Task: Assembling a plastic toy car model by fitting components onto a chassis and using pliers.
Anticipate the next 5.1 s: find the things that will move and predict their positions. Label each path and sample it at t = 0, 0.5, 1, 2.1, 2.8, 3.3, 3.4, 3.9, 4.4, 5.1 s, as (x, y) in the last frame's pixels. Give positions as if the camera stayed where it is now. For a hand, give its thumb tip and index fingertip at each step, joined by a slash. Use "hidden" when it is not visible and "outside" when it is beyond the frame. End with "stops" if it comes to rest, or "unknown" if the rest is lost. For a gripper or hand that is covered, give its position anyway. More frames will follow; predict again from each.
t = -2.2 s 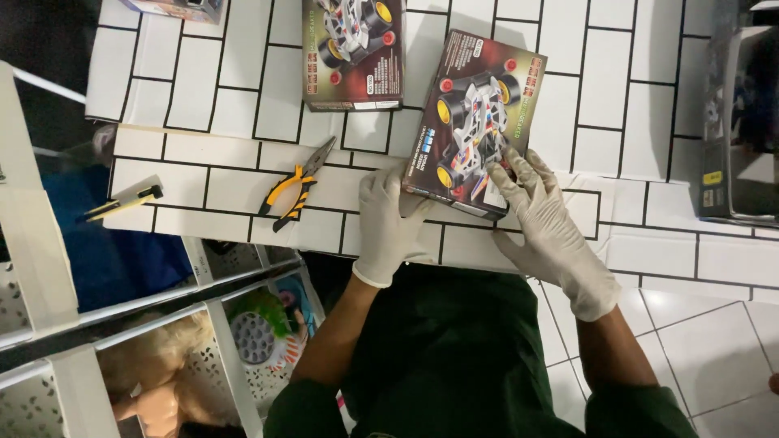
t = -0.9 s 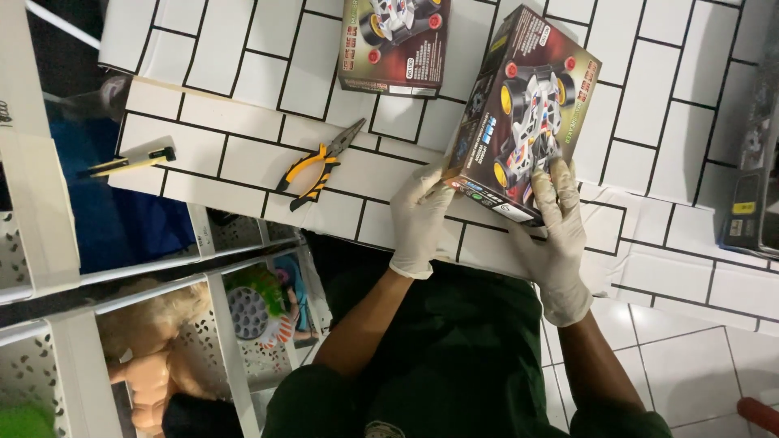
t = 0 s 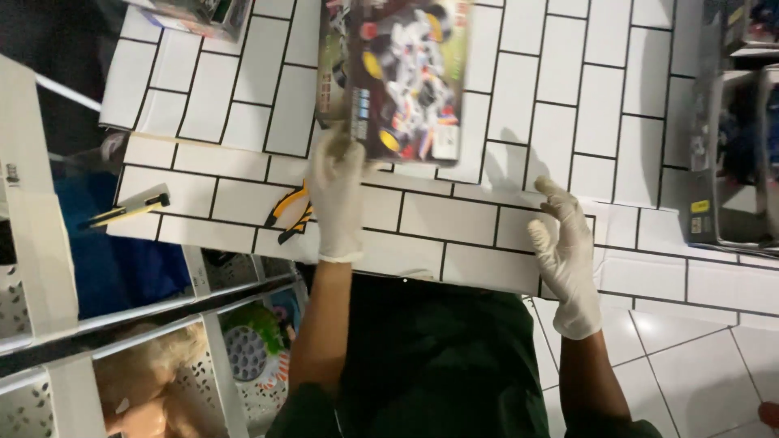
closed toy car kit box: (408, 75) (369, 61) stops
open grey cardboard tray: (742, 158) (742, 158) outside (484, 201) stops
black toy car chassis: hidden outside outside (461, 176) (465, 176) (454, 169) (454, 171) (457, 168) (453, 161) (461, 167)
blue toy car body shell: hidden outside outside (461, 176) (466, 177) (458, 172) (458, 173) (461, 170) (461, 163) (471, 165)
left hand: (367, 132)/(343, 117) (314, 108)/(300, 95) (383, 157)/(386, 137) (433, 222)/(433, 184) (471, 203)/(442, 163) (465, 181)/(444, 156) (466, 185)/(446, 163) (467, 184)/(446, 160) (476, 172)/(452, 156) (483, 174)/(457, 162)
right hand: (527, 230)/(537, 190) (778, 245)/outside outside (468, 210)/(485, 166) (474, 218)/(496, 174) (497, 200)/(503, 203) (497, 202)/(500, 203) (495, 216)/(494, 191) (486, 219)/(491, 216) (473, 229)/(483, 215)

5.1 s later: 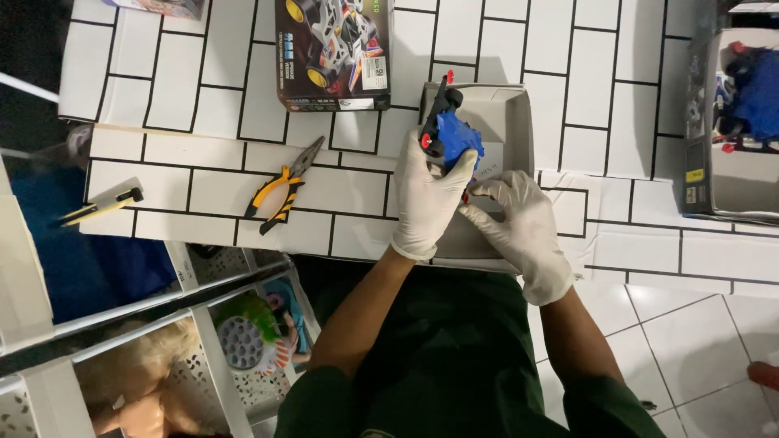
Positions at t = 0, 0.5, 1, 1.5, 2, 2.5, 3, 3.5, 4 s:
black toy car chassis: (448, 141) (465, 163) (464, 186) (462, 185) (479, 176) (485, 176) (476, 169) (447, 141) (445, 142)
blue toy car body shell: (458, 139) (473, 172) (474, 192) (472, 189) (485, 188) (492, 188) (483, 179) (463, 141) (455, 142)
left hand: (470, 148)/(443, 137) (474, 189)/(458, 162) (470, 210)/(457, 191) (466, 207)/(452, 191) (475, 199)/(465, 180) (476, 208)/(467, 181) (474, 189)/(459, 173) (459, 144)/(427, 112) (453, 145)/(426, 119)
right hand: (462, 207)/(473, 191) (512, 148)/(507, 161) (499, 145)/(499, 155) (493, 155)/(495, 151) (497, 147)/(499, 162) (496, 160)/(508, 154) (515, 158)/(515, 158) (484, 185)/(497, 170) (484, 177)/(490, 173)

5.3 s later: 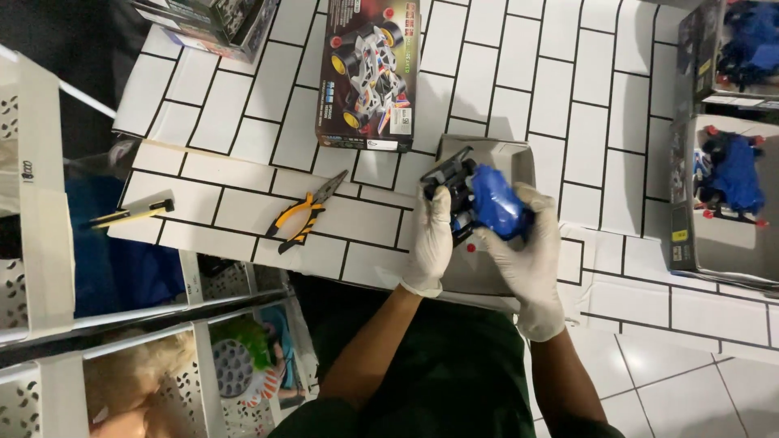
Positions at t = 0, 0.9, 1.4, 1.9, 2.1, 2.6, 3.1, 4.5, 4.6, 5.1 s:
black toy car chassis: (455, 195) (464, 213) (459, 208) (491, 206) (466, 204) (497, 201) (474, 196) stops
thin metal axle: hidden hidden hidden hidden hidden (449, 189) hidden (485, 216) (481, 217) hidden
left hand: (446, 186)/(433, 169) (460, 204)/(445, 188) (440, 213)/(443, 187) (452, 190)/(461, 173) (461, 178)/(455, 167) (436, 177)/(441, 169) (497, 207)/(487, 202) (462, 193)/(478, 195) (458, 193)/(473, 194) (426, 179)/(441, 176)
right hand: (471, 231)/(517, 190) (460, 225)/(469, 221) (488, 224)/(493, 221) (496, 195)/(508, 184) (551, 178)/(562, 174) (517, 182)/(518, 181) (484, 209)/(494, 194) (516, 185)/(516, 174) (518, 199)/(510, 178) (512, 226)/(514, 219)

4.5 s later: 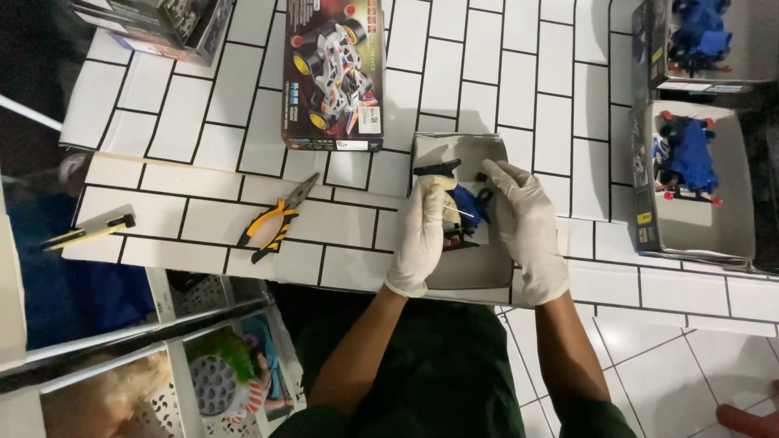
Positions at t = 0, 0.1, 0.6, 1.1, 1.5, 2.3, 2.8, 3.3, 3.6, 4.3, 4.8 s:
black toy car chassis: (448, 204) (448, 204) (448, 204) (448, 204) (448, 204) (448, 204) (448, 204) (433, 204) (454, 188) (453, 185) (435, 167)
left hand: (436, 189)/(452, 191) (433, 190)/(447, 190) (399, 178)/(414, 174) (448, 203)/(453, 169) (453, 206)/(454, 201) (481, 214)/(482, 208) (448, 197)/(453, 191) (433, 203)/(420, 197) (451, 209)/(437, 183) (463, 219)/(443, 193) (441, 207)/(425, 189)
right hand: (489, 179)/(488, 168) (491, 193)/(483, 173) (487, 220)/(488, 213) (457, 203)/(461, 194) (466, 205)/(471, 201) (498, 208)/(499, 204) (512, 190)/(492, 184) (457, 216)/(463, 205) (472, 202)/(484, 198) (466, 218)/(473, 211) (553, 195)/(529, 196)

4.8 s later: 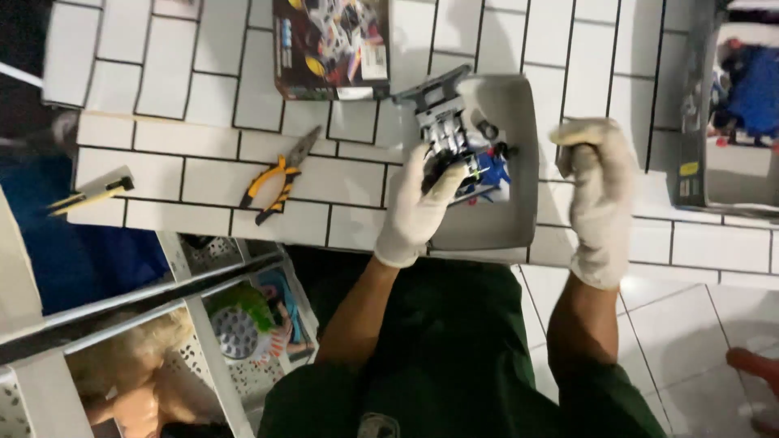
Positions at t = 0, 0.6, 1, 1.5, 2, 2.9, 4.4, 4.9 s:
black toy car chassis: (448, 134) (536, 118) (475, 152) (478, 146) (450, 155) stops
thin metal axle: hidden (460, 178) (471, 180) (484, 181) (497, 183) (508, 187) hidden hidden
left hand: (456, 175)/(438, 155) (442, 181)/(444, 162) (484, 177)/(475, 171) (477, 166)/(450, 176) (499, 187)/(491, 180) (499, 187)/(499, 180) (442, 173)/(452, 153) (479, 192)/(468, 185)
right hand: (584, 160)/(556, 161) (531, 147)/(531, 144) (495, 180)/(488, 180) (539, 167)/(546, 159) (493, 184)/(499, 174) (512, 175)/(511, 176) (506, 192)/(520, 141) (470, 193)/(480, 185)

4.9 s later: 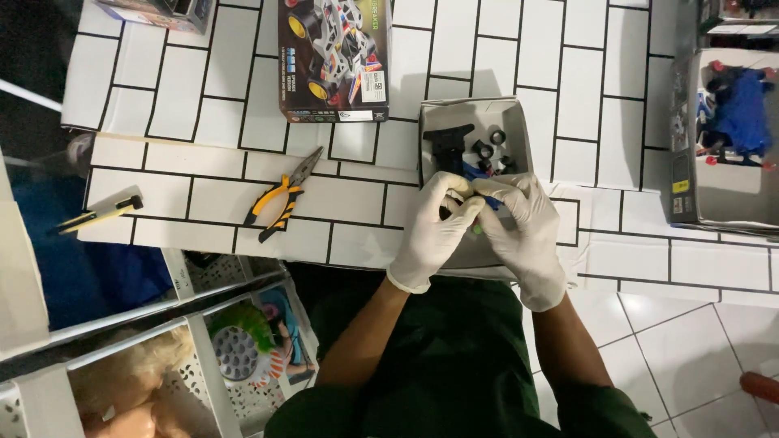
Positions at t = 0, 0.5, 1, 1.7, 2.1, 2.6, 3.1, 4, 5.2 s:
black toy car chassis: (449, 158) (449, 158) (449, 158) (450, 171) (444, 184) (451, 173) (466, 184) (469, 160) (476, 190)
left hand: (477, 198)/(466, 191) (494, 193)/(481, 190) (512, 202)/(505, 196) (436, 178)/(426, 169) (450, 168)/(449, 154) (448, 156)/(444, 151) (474, 169)/(470, 157) (465, 154)/(468, 148) (500, 179)/(481, 143)
right hand: (469, 199)/(478, 190) (483, 196)/(497, 197) (523, 179)/(519, 178) (473, 171)/(478, 162) (480, 176)/(498, 158) (466, 194)/(496, 181) (484, 169)/(507, 161) (488, 176)/(497, 179) (527, 174)/(538, 174)

